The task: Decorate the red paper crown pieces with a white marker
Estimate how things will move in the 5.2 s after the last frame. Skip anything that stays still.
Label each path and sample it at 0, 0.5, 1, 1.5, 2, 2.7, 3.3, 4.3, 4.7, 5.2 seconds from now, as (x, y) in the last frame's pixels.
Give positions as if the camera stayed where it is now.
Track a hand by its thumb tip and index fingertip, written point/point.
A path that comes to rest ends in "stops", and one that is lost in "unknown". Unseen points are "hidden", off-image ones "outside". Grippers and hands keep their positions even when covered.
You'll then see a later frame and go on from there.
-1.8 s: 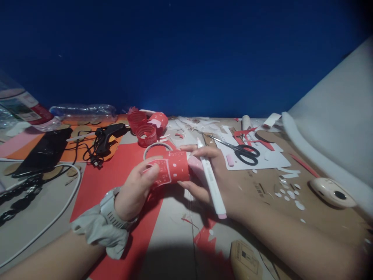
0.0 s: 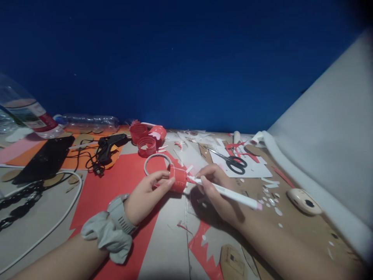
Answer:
red paper crown band: (178, 179) (180, 183) (181, 183) (180, 183) (181, 184) (181, 184) (182, 184) (182, 188) stops
white marker with pink end: (228, 194) (232, 200) (233, 208) (232, 207) (232, 206) (232, 205) (232, 192) (236, 204) (234, 204) (236, 199)
left hand: (176, 178)/(177, 181) (184, 191)/(183, 184) (184, 191)/(184, 189) (183, 191)/(184, 190) (184, 191)/(184, 190) (184, 191)/(184, 190) (183, 190)/(186, 191) (186, 193)/(188, 191) (185, 193)/(188, 192) (183, 193)/(184, 193)
right hand: (203, 175)/(200, 180) (202, 184)/(201, 187) (202, 192)/(203, 200) (199, 192)/(200, 200) (200, 193)/(199, 198) (200, 193)/(200, 198) (217, 180)/(201, 183) (201, 190)/(204, 197) (200, 190)/(204, 197) (202, 185)/(206, 194)

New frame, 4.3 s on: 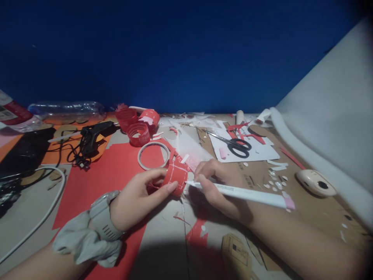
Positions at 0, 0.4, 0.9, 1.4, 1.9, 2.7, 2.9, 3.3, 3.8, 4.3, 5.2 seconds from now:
left hand: (180, 183)/(184, 181) (180, 183)/(183, 181) (178, 183)/(180, 183) (177, 184)/(179, 187) (178, 183)/(180, 185) (179, 184)/(180, 186) (179, 185)/(180, 188) (180, 186)/(180, 190) (179, 186)/(180, 189) (181, 185)/(181, 189) (180, 188)/(181, 193)

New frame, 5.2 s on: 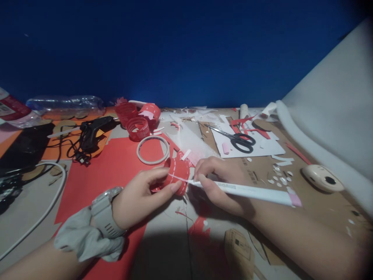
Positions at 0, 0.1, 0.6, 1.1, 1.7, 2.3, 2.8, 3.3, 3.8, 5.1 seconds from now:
white marker with pink end: (245, 191) (244, 190) (246, 186) (250, 186) (248, 199) (244, 194) (243, 191) (248, 194) stops
left hand: (182, 183)/(182, 188) (182, 183)/(181, 191) (182, 182)/(181, 190) (184, 183)/(185, 186) (181, 183)/(186, 192) (181, 182)/(186, 194) (182, 183)/(187, 196) (179, 178)/(183, 192) (180, 182)/(181, 194) (181, 182)/(180, 202)
right hand: (200, 179)/(202, 185) (199, 177)/(202, 183) (200, 172)/(203, 180) (203, 171)/(206, 180) (200, 183)/(202, 188) (197, 182)/(198, 187) (197, 180)/(198, 185) (202, 179)/(203, 185) stops

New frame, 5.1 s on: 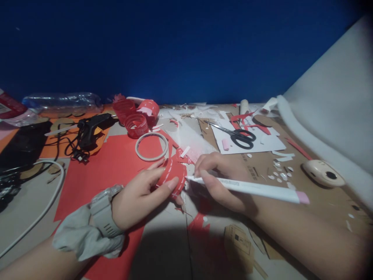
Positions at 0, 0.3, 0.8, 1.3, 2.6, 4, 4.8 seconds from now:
white marker with pink end: (248, 188) (252, 191) (246, 190) (244, 188) (242, 197) (239, 189) (239, 186)
left hand: (180, 178)/(180, 199) (180, 177)/(185, 191) (182, 180)/(187, 194) (182, 180)/(187, 192) (177, 177)/(180, 192) (178, 178)/(183, 195) (178, 178)/(186, 196)
right hand: (200, 176)/(202, 181) (203, 175)/(206, 182) (195, 177)/(199, 183) (196, 174)/(200, 179) (195, 182)/(199, 192) (194, 176)/(197, 183) (194, 174)/(197, 180)

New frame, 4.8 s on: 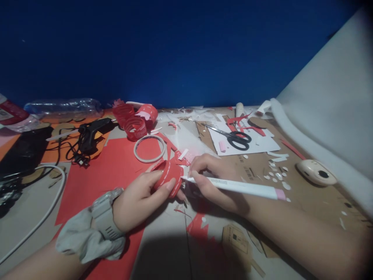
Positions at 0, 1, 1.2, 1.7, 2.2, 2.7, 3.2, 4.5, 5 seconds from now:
white marker with pink end: (234, 186) (245, 186) (246, 188) (242, 191) (239, 194) (238, 193) (240, 191) (243, 197) (239, 196)
left hand: (176, 180)/(184, 198) (176, 178)/(177, 207) (178, 179)/(184, 200) (178, 179)/(179, 204) (178, 181)/(183, 202) (177, 180)/(183, 201) (179, 180)/(183, 202) (178, 181)/(180, 206) (178, 181)/(180, 207)
right hand: (192, 175)/(195, 181) (199, 172)/(203, 179) (200, 173)/(203, 180) (198, 177)/(199, 185) (194, 181)/(195, 188) (193, 181)/(195, 188) (195, 179)/(197, 185) (195, 183)/(197, 188) (192, 184)/(194, 190)

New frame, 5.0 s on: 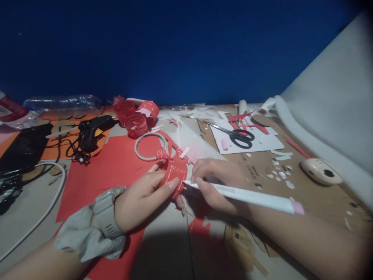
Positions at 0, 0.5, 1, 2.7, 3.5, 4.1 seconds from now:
red paper crown band: (175, 176) (175, 176) (175, 176) (166, 166) (175, 163) (175, 154)
white marker with pink end: (244, 195) (246, 194) (244, 195) (245, 160) (242, 150) (250, 142)
left hand: (180, 179)/(182, 205) (180, 178)/(182, 205) (179, 177)/(180, 206) (150, 149)/(181, 159) (186, 172)/(183, 159) (190, 167)/(185, 164)
right hand: (194, 182)/(196, 189) (197, 179)/(198, 186) (195, 183)/(196, 189) (213, 139)/(207, 156) (213, 135)/(209, 146) (232, 121)/(219, 138)

